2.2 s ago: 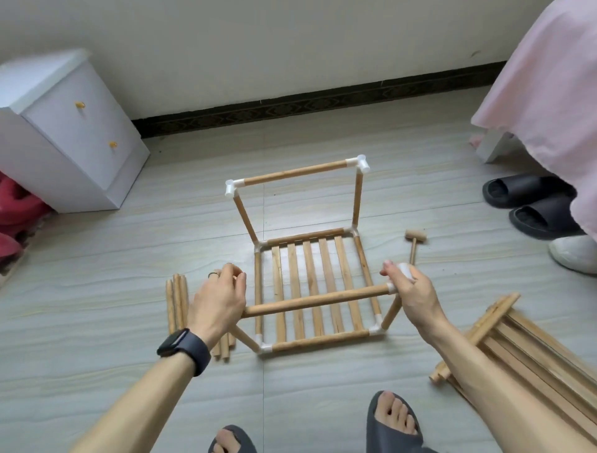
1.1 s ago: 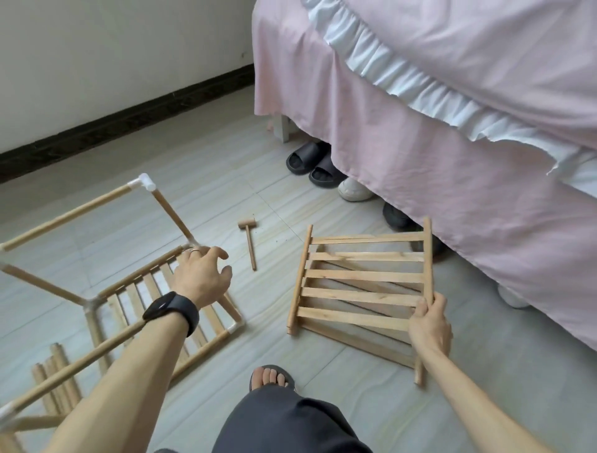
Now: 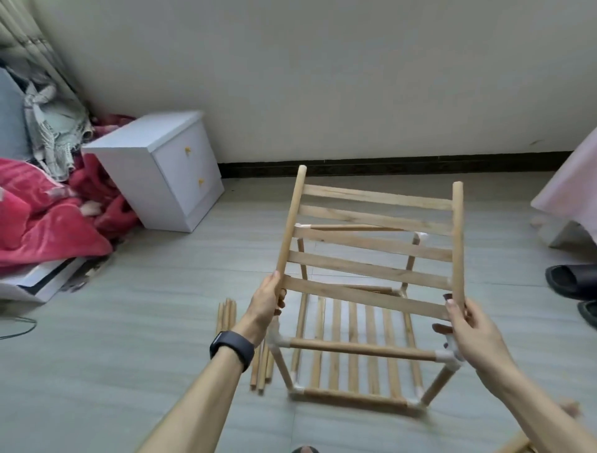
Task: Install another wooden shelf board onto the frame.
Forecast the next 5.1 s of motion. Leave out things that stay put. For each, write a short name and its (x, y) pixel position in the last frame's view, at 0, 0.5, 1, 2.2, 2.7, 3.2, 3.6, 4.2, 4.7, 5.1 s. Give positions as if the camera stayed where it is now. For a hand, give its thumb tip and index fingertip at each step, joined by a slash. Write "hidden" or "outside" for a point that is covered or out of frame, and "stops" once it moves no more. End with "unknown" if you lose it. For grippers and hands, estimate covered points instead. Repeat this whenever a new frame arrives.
wooden rack frame with white connectors: (354, 327) (354, 327) (354, 327) (354, 327) (354, 327) (352, 333) (352, 332) (351, 330) (353, 329) (351, 307)
slatted wooden shelf board: (371, 247) (356, 256) (351, 271) (350, 278) (346, 280) (353, 286) (356, 280) (357, 287) (358, 287) (356, 275)
left hand: (278, 271)/(291, 282) (278, 293)/(288, 290) (274, 306)/(286, 303) (271, 307)/(284, 313) (270, 305)/(281, 317) (323, 337)/(304, 308) (310, 353)/(306, 312) (296, 354)/(296, 328) (298, 348)/(300, 325) (302, 307)/(275, 294)
right hand: (449, 299)/(441, 297) (438, 296)/(432, 293) (433, 305)/(427, 312) (438, 300)/(428, 314) (439, 304)/(430, 320) (434, 314)/(443, 314) (418, 360)/(415, 325) (425, 372)/(421, 343) (429, 370)/(426, 349) (327, 349)/(353, 339)

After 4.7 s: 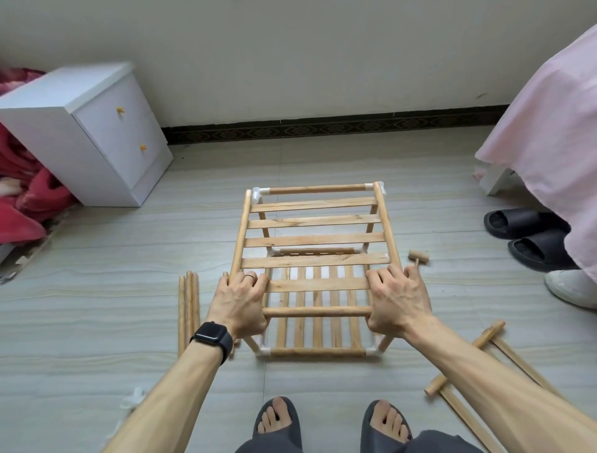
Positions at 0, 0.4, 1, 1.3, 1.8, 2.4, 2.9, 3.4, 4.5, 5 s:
wooden rack frame with white connectors: (315, 285) (313, 264) (314, 258) (313, 256) (313, 269) (309, 262) (309, 262) (315, 257) (305, 266) (303, 269)
slatted wooden shelf board: (314, 242) (311, 232) (310, 217) (310, 217) (311, 231) (306, 229) (307, 231) (312, 225) (305, 227) (303, 228)
left hand: (261, 308)/(261, 287) (261, 269)/(233, 260) (254, 234)/(242, 221) (321, 274)/(319, 252) (289, 270)/(271, 283) (304, 289)/(308, 295) (295, 285)/(292, 288) (296, 279)/(289, 283) (364, 299)/(344, 302) (365, 298)/(345, 300)
right hand: (384, 312)/(382, 295) (288, 305)/(314, 294) (397, 247)/(405, 259) (389, 264)/(398, 286) (339, 295)/(349, 301) (312, 327)/(331, 317) (311, 323)/(333, 316) (291, 315)/(322, 307) (380, 269)/(367, 278) (376, 271)/(364, 278)

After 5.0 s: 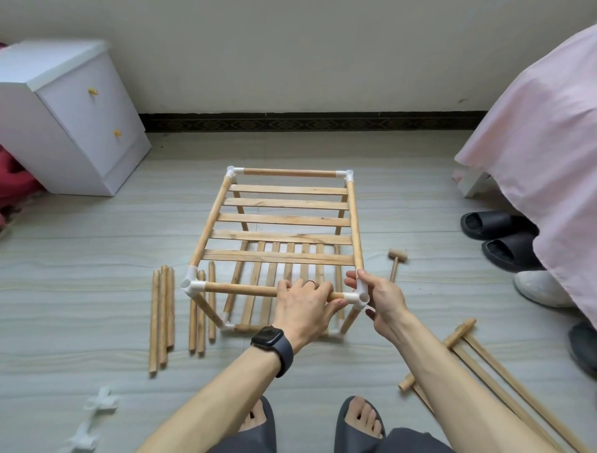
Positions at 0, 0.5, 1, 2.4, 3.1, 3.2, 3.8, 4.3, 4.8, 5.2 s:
wooden rack frame with white connectors: (283, 266) (281, 266) (283, 264) (294, 269) (308, 263) (319, 261) (323, 258) (314, 253) (302, 262) (305, 272)
slatted wooden shelf board: (284, 224) (282, 224) (283, 223) (295, 226) (310, 226) (317, 227) (317, 228) (310, 225) (299, 227) (304, 232)
left hand: (344, 297)/(324, 298) (343, 296)/(324, 296) (342, 295)/(321, 295) (236, 300)/(239, 254) (273, 305)/(270, 266) (298, 302)/(292, 263) (273, 253)/(275, 262) (269, 260)/(275, 266) (242, 247)/(235, 259) (236, 269)/(236, 266)
right hand: (356, 269)/(344, 276) (356, 270)/(349, 276) (361, 267)/(347, 280) (348, 301)/(345, 259) (330, 301)/(331, 250) (301, 312)/(295, 258) (255, 314)/(280, 287) (275, 305)/(284, 292) (375, 236)/(387, 230) (377, 253)/(376, 255)

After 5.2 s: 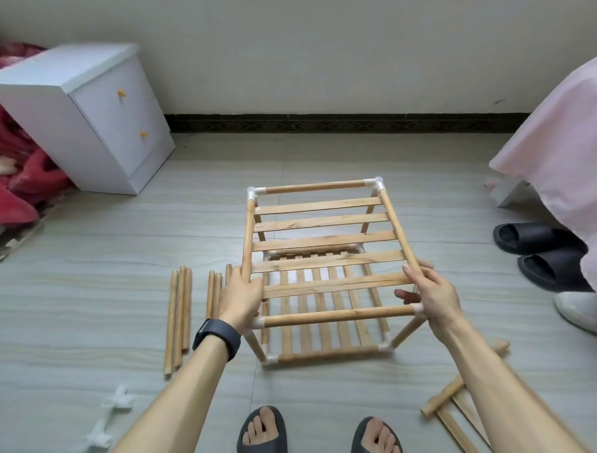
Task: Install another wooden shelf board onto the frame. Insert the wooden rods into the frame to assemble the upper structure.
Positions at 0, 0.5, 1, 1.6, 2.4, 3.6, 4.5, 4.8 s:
wooden rack frame with white connectors: (325, 285) (327, 282) (326, 317) stops
slatted wooden shelf board: (325, 243) (330, 241) (320, 285) stops
short wooden rod: (217, 304) (217, 304) (217, 304) (217, 304) (218, 306) (314, 205) (255, 169) (252, 158)
left hand: (253, 278)/(253, 274) (252, 272)/(250, 270) (267, 294)/(260, 263) (194, 282)/(185, 269) (228, 310)/(222, 311) (257, 231)/(259, 235) (281, 257)/(259, 230) (282, 259)/(260, 233)
right hand: (403, 268)/(401, 270) (401, 271)/(404, 275) (353, 308)/(359, 271) (253, 271)/(265, 243) (241, 282)/(250, 249) (298, 203)/(310, 210) (239, 185)/(252, 191) (238, 177)/(252, 186)

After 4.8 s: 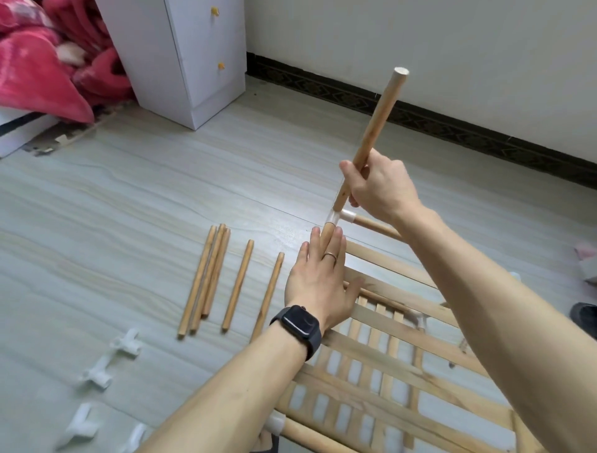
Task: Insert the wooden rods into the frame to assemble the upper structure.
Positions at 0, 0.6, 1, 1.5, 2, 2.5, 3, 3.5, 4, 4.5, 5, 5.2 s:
short wooden rod: (369, 140) (366, 147) (359, 147) (367, 152) stops
short wooden rod: (268, 297) (268, 297) (268, 297) (268, 297) (270, 290) (287, 258) (533, 325) outside outside outside outside outside
left hand: (358, 272)/(338, 231) (358, 279)/(338, 237) (354, 281)/(336, 241) (258, 266)/(251, 255) (265, 310)/(259, 303) (289, 267)/(290, 265) (487, 300)/(451, 303) (499, 354)/(481, 297) (499, 354)/(484, 297) (501, 352)/(481, 295) (495, 354)/(476, 297) (491, 358)/(472, 302)
right hand: (344, 158)/(353, 175) (352, 116)/(360, 136) (339, 133)/(353, 145) (325, 280)/(338, 244) (320, 281)/(335, 244) (329, 276)/(346, 236) (502, 314)/(501, 313) outside outside/(589, 269) (579, 254)/(571, 260) (533, 241)/(551, 266) (529, 248)/(547, 267)

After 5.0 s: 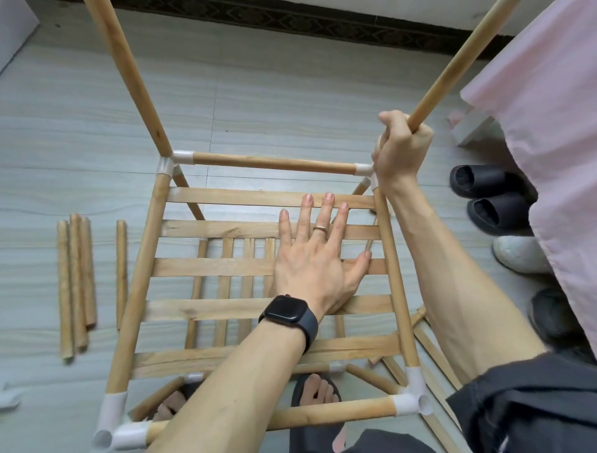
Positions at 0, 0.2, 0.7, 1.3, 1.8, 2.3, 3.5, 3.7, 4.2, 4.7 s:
short wooden rod: (438, 89) (435, 102) (389, 46) stops
short wooden rod: (121, 274) (121, 274) (121, 274) (121, 274) (120, 270) outside (512, 301) (517, 322) (485, 302) (480, 305)
left hand: (366, 248)/(343, 198) (365, 252)/(342, 204) (274, 234)/(274, 193) (84, 303)/(81, 279) (119, 294)/(123, 282) outside (360, 288)/(355, 237) (359, 289)/(354, 237) (352, 293)/(355, 240) (282, 290)/(287, 245)
right hand: (380, 119)/(398, 141) (377, 128)/(392, 143) (359, 201)/(382, 185) (122, 241)/(134, 183) (120, 238)/(132, 183) (98, 251)/(116, 156) (431, 287)/(453, 340) (426, 298)/(442, 346) (417, 298)/(433, 346) (374, 367)/(403, 393)

